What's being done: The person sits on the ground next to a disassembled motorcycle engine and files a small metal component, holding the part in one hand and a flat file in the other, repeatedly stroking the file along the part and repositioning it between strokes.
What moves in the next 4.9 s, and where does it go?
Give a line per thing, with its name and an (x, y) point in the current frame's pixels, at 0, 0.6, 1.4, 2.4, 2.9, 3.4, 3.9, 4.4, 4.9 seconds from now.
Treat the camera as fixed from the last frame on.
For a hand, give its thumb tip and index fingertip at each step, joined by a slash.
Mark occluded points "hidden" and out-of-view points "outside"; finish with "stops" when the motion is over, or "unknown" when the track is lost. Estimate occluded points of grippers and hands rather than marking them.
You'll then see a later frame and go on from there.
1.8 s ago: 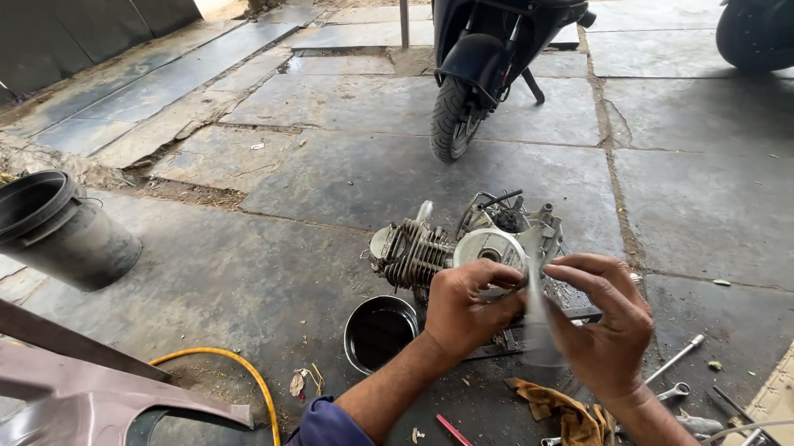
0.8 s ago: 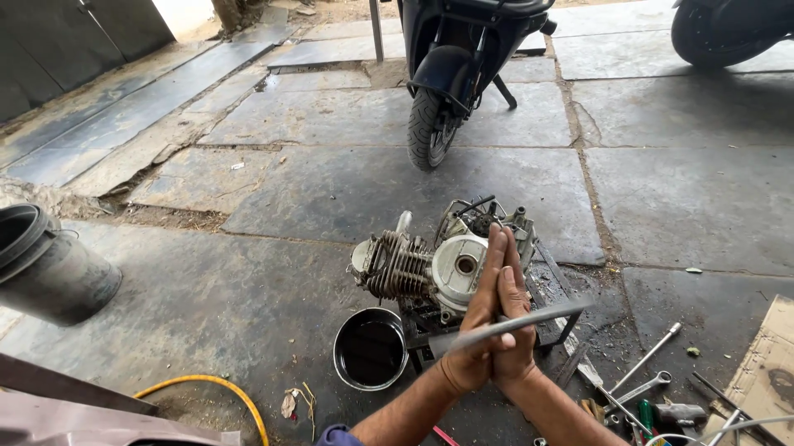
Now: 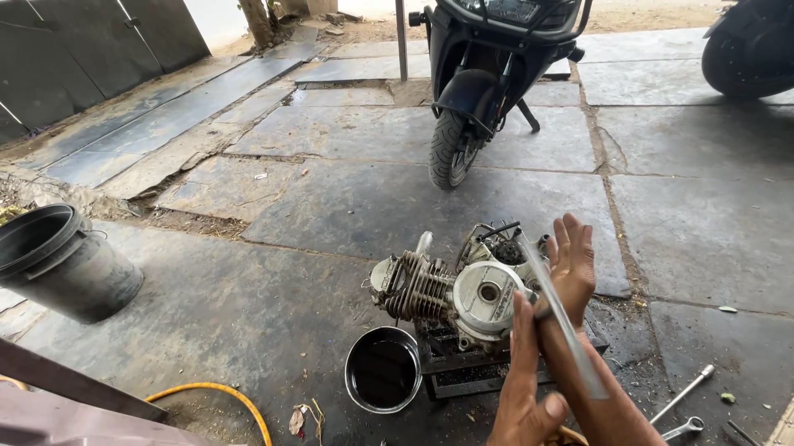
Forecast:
steel T-handle wrench: (551, 301) (489, 305) (518, 304) (534, 314) (520, 310) (516, 314) (508, 316) (519, 315) (533, 321)
left hand: (547, 395)/(515, 302) (458, 256)/(470, 224) (486, 288)/(492, 275) (513, 317)/(515, 311) (510, 316)/(502, 309) (510, 314)/(497, 304) (513, 327)/(504, 308) (504, 320)/(497, 304) (513, 333)/(517, 318)
right hand: (589, 235)/(569, 216) (524, 346)/(512, 311) (517, 322)/(522, 304) (499, 319)/(505, 302) (499, 321)/(506, 303) (508, 318)/(519, 305) (503, 322)/(513, 304) (509, 326)/(513, 308) (515, 342)/(507, 299)

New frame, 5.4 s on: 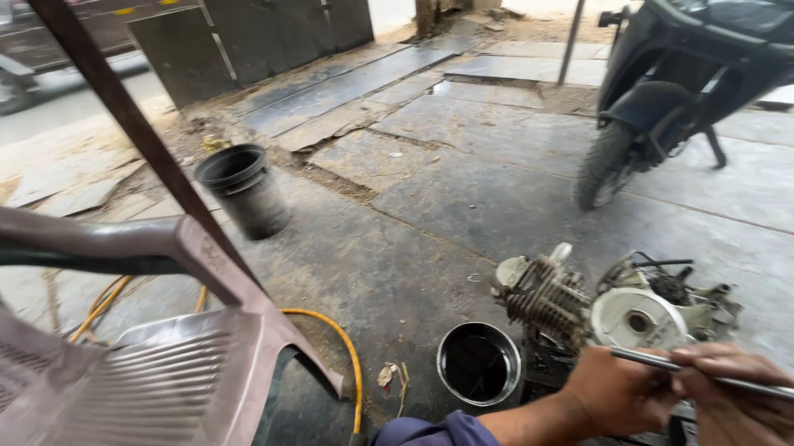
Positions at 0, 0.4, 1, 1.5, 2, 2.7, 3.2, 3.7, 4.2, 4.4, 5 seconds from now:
steel T-handle wrench: (701, 374) (689, 384) (636, 327) (628, 311) (631, 338) (615, 312) (649, 308) (639, 303) (639, 328) (661, 317) (659, 332)
left hand: (675, 393)/(663, 386) (657, 374)/(653, 371) (617, 339)/(617, 339) (621, 334)/(631, 324) (602, 335)/(609, 333) (603, 336)/(591, 330) (611, 320)/(618, 317) (615, 324)/(625, 300) (634, 328)/(610, 327) (644, 341)/(641, 320) (633, 334)/(617, 322)
right hand: (699, 383)/(708, 375) (672, 387)/(659, 362) (682, 333)/(651, 321) (646, 336)/(637, 309) (696, 278)/(640, 308) (590, 321)/(600, 306) (616, 323)/(613, 287) (622, 320)/(631, 304) (620, 334)/(630, 316) (641, 325)/(651, 312) (615, 333)/(623, 313)

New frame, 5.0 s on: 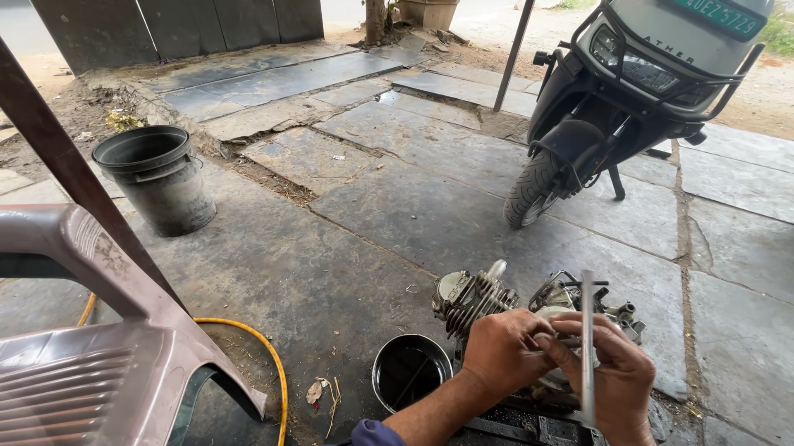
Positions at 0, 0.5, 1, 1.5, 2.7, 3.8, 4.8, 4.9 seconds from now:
steel T-handle wrench: (586, 341) (573, 321) (544, 327) (576, 322) (562, 324) (577, 350) (537, 324) (551, 318)
left hand: (564, 343)/(550, 331) (554, 337)/(560, 318) (547, 339)/(536, 327) (558, 336)/(542, 332) (553, 329)/(544, 325) (572, 364)/(558, 295) (557, 326)/(529, 329) (571, 340)/(547, 311)
right hand: (549, 342)/(557, 323) (556, 336)/(561, 316) (536, 344)/(544, 327) (544, 337)/(554, 310) (553, 329)/(572, 309) (569, 320)/(568, 304) (539, 339)/(548, 327) (548, 337)/(558, 323)

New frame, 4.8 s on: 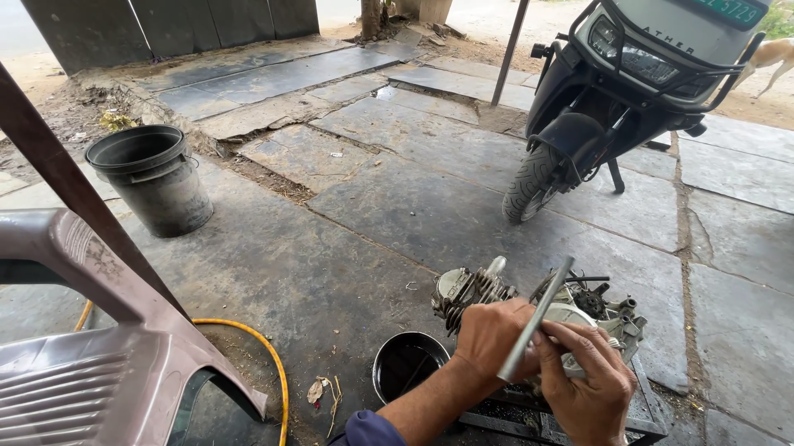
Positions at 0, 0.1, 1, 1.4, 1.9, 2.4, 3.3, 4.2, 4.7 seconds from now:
steel T-handle wrench: (536, 321) (550, 315) (569, 303) (590, 325) (589, 316) (580, 322) (560, 315) (577, 321) (569, 322)
left hand: (557, 323)/(528, 326) (570, 337)/(547, 307) (553, 335)/(557, 307) (563, 336)/(554, 309) (558, 333)/(555, 325) (565, 345)/(575, 310) (550, 340)/(551, 330) (559, 337)/(553, 323) (551, 330)/(548, 331)
right hand: (538, 337)/(547, 324) (548, 334)/(557, 320) (567, 321)/(580, 308) (554, 328)/(571, 316) (558, 327)/(572, 316) (556, 328)/(570, 312) (550, 326)/(552, 302) (550, 326)/(565, 307) (552, 327)/(561, 295)

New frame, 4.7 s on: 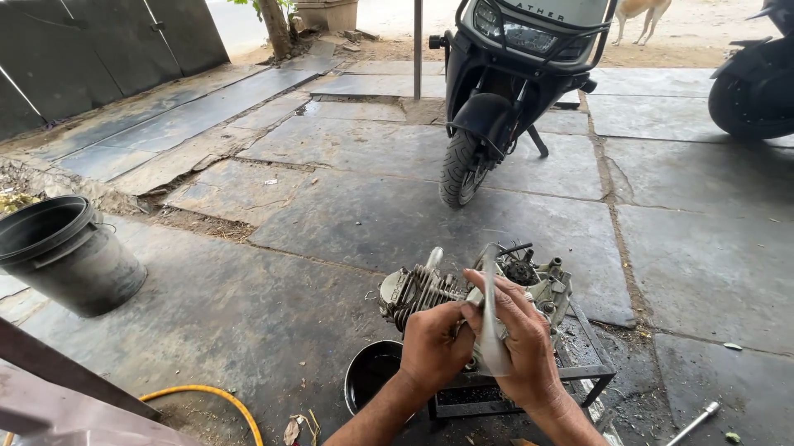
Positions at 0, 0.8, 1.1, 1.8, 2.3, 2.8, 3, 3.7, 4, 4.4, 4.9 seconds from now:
steel T-handle wrench: (489, 301) (489, 294) (460, 292) (471, 295) (491, 312) (476, 292) (472, 294) (578, 291) (628, 293) (599, 307) (573, 331)
left hand: (478, 311)/(477, 313) (488, 317)/(479, 312) (479, 304)/(475, 300) (493, 307)/(481, 290) (485, 320)/(477, 314) (481, 310)/(485, 291) (474, 306)/(472, 302) (541, 323)/(544, 301) (592, 331)/(588, 310) (566, 352)/(566, 335) (546, 358)/(559, 345)
right hand: (470, 312)/(474, 278) (467, 310)/(468, 286) (464, 314)/(468, 295) (466, 317)/(476, 293) (471, 310)/(480, 294) (473, 312)/(479, 297) (469, 310)/(477, 294) (559, 307)/(554, 281) (609, 311)/(605, 283) (588, 328)/(577, 309) (570, 345)/(566, 324)

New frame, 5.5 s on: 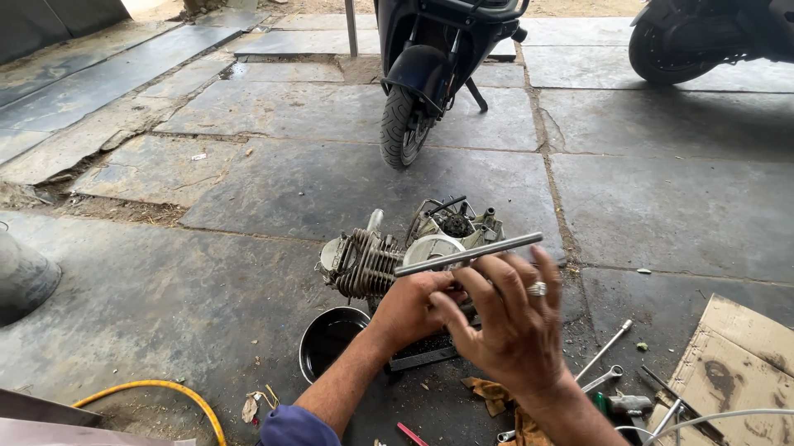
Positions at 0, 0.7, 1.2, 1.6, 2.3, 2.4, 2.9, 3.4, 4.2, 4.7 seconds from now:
steel T-handle wrench: (468, 255) (462, 305) (482, 283) (482, 275) (485, 284) (479, 279) (489, 282) (493, 277) (488, 284) (485, 273)
left hand: (462, 300)/(465, 287) (475, 322)/(472, 301) (477, 298)/(476, 295) (472, 281)/(472, 274) (474, 283)/(463, 281) (475, 283)/(479, 259) (474, 277)/(477, 269) (470, 286)/(474, 275) (476, 284)/(468, 276) (471, 287)/(478, 277)
right hand: (438, 298)/(467, 280) (404, 340)/(429, 330) (475, 256)/(458, 269) (460, 288)/(465, 273) (462, 297)/(463, 272) (463, 293)/(466, 271) (458, 295)/(465, 265) (462, 296)/(466, 255) (456, 299)/(466, 269) (468, 286)/(456, 253)

